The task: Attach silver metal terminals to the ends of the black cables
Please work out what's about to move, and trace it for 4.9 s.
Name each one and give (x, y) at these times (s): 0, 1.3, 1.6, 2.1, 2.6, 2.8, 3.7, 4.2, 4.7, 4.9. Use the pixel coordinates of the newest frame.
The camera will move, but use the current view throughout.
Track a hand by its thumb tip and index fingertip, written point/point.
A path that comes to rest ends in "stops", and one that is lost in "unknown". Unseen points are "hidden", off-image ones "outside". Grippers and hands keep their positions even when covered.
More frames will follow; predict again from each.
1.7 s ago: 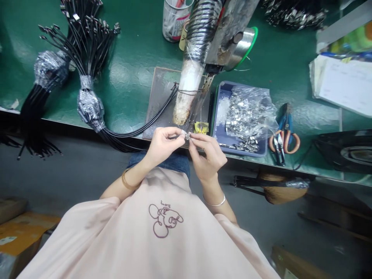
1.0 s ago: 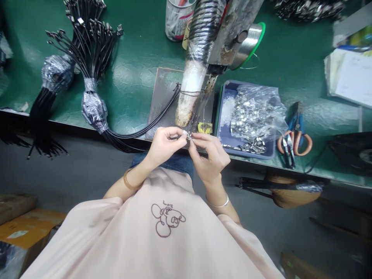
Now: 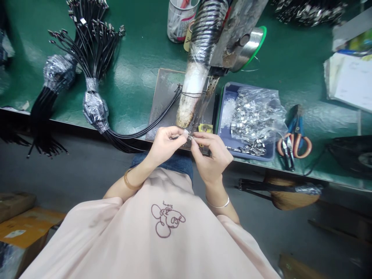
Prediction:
small silver terminal: (189, 137) (190, 137) (189, 138) (190, 138) (190, 138) (189, 138) (191, 138) (191, 137) (190, 140) (193, 144)
left hand: (193, 136)/(189, 141) (194, 137)/(189, 140) (191, 139)/(187, 142) (190, 140)/(188, 141) (189, 139)/(186, 141) (190, 140)/(186, 141) (188, 139)/(190, 141) (187, 140)/(190, 140) (188, 142)/(188, 145) (192, 147)/(190, 149)
right hand: (193, 139)/(191, 142) (193, 141)/(191, 143) (193, 142)/(191, 146) (193, 140)/(191, 143) (193, 141)/(192, 145) (193, 142)/(192, 146) (192, 140)/(191, 144) (192, 139)/(191, 143) (192, 142)/(192, 146) (205, 145)/(206, 145)

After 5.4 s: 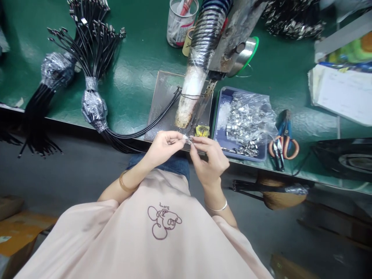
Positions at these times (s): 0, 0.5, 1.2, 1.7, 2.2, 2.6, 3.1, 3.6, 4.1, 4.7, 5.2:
small silver terminal: (188, 141) (189, 139) (189, 139) (189, 141) (191, 149) (191, 172) (185, 146) (190, 147) (191, 152) (188, 143) (188, 137)
left hand: (189, 142)/(186, 148) (188, 140)/(187, 145) (187, 140)/(186, 145) (187, 143)/(187, 148) (187, 155)/(188, 153) (192, 176)/(188, 175) (190, 150)/(181, 149) (186, 150)/(180, 152) (189, 155)/(185, 157) (192, 144)/(183, 147) (194, 137)/(184, 142)
right hand: (192, 144)/(192, 147) (191, 142)/(190, 147) (192, 141)/(191, 146) (193, 144)/(193, 149) (200, 149)/(197, 155) (219, 133)/(218, 134) (206, 143)/(209, 145) (194, 146)/(194, 146) (190, 147)/(192, 157) (192, 148)/(190, 151) (192, 141)/(190, 146)

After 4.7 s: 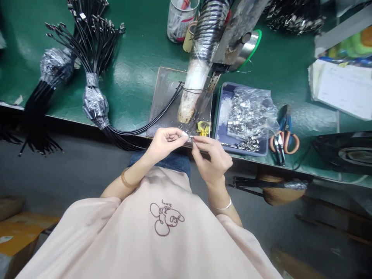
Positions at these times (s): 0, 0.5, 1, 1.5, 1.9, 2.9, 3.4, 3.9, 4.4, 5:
black cable: (138, 147) (139, 146) (139, 145) (139, 147) (137, 150) (152, 104) (148, 128) stops
black cable: hidden hidden hidden hidden hidden hidden (132, 145) (138, 151) stops
small silver terminal: (190, 138) (190, 133) (190, 136) (190, 136) (192, 166) hidden hidden hidden hidden hidden
small silver terminal: hidden hidden hidden hidden hidden hidden (199, 168) (193, 141) stops
left hand: (195, 139)/(186, 142) (197, 132)/(186, 137) (190, 135)/(183, 140) (189, 135)/(184, 140) (186, 155)/(183, 160) (146, 120)/(148, 121) (188, 165)/(191, 166) (197, 144)/(188, 142) (200, 142)/(189, 145) (190, 143)/(189, 149)
right hand: (194, 143)/(192, 147) (194, 137)/(193, 141) (193, 141)/(194, 146) (194, 142)/(194, 148) (231, 148)/(226, 149) (224, 131)/(228, 135) (223, 133)/(225, 136) (219, 140)/(220, 144) (204, 142)/(202, 143) (192, 143)/(191, 146)

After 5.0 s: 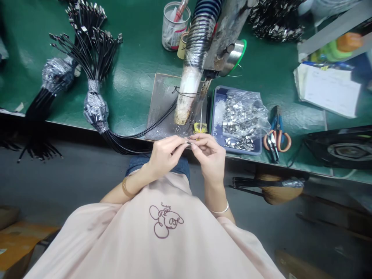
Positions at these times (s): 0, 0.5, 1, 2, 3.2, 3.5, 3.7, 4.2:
small silver terminal: (189, 143) (187, 144) (188, 139) (189, 134) (188, 136) stops
left hand: (188, 144)/(187, 150) (192, 143)/(185, 145) (191, 138)/(184, 144) (193, 133)/(187, 136) (188, 135)/(186, 138) (185, 137)/(184, 142) (187, 139)/(185, 145) (187, 137)/(183, 145)
right hand: (190, 144)/(188, 147) (197, 146)/(196, 147) (191, 143)/(191, 146) (192, 138)/(189, 141) (191, 140)/(189, 143) stops

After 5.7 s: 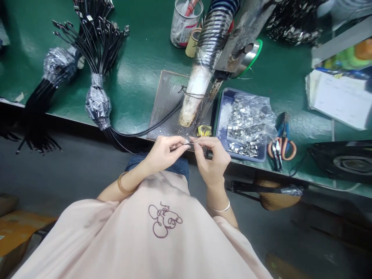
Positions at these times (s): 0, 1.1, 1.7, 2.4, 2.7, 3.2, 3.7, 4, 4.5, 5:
small silver terminal: (191, 143) (192, 136) (191, 138) (192, 194) (196, 173) (189, 148) (195, 143) (195, 143) (195, 144) (192, 145)
left hand: (189, 145)/(188, 152) (196, 140)/(190, 142) (193, 139)/(189, 143) (192, 193)/(188, 194) (197, 174)/(192, 175) (191, 146)/(184, 150) (190, 146)/(184, 152) stops
right hand: (195, 143)/(195, 146) (193, 139)/(191, 142) (192, 142)/(192, 146) (226, 133)/(225, 137) (220, 136)/(221, 138) (217, 144)/(218, 145) (199, 141)/(193, 149) (198, 141)/(192, 149) (198, 141)/(192, 149) (195, 143)/(191, 153)

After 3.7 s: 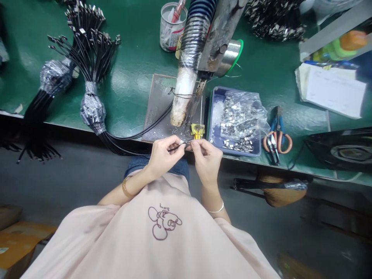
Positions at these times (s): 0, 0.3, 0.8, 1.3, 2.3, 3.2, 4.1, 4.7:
black cable: (144, 132) (144, 132) (144, 132) (144, 132) (144, 132) (144, 132) (144, 132) (146, 107)
black cable: (135, 153) (135, 153) (135, 153) (134, 153) (131, 156) (133, 151) (132, 153) (148, 102)
small silver terminal: (188, 143) (189, 143) (189, 143) (186, 145) (187, 147) (184, 136) (185, 162) hidden
left hand: (184, 146)/(178, 152) (183, 145)/(178, 153) (183, 146)/(177, 153) (182, 147)/(178, 154) (185, 150)/(185, 153) (185, 137)/(182, 140) (184, 156)/(182, 159) (148, 113)/(149, 109)
right hand: (192, 140)/(187, 148) (191, 140)/(187, 149) (191, 140)/(187, 149) (188, 142)/(186, 153) (189, 147)/(188, 150) (187, 139)/(186, 142) (238, 149)/(234, 151) (219, 138)/(226, 144)

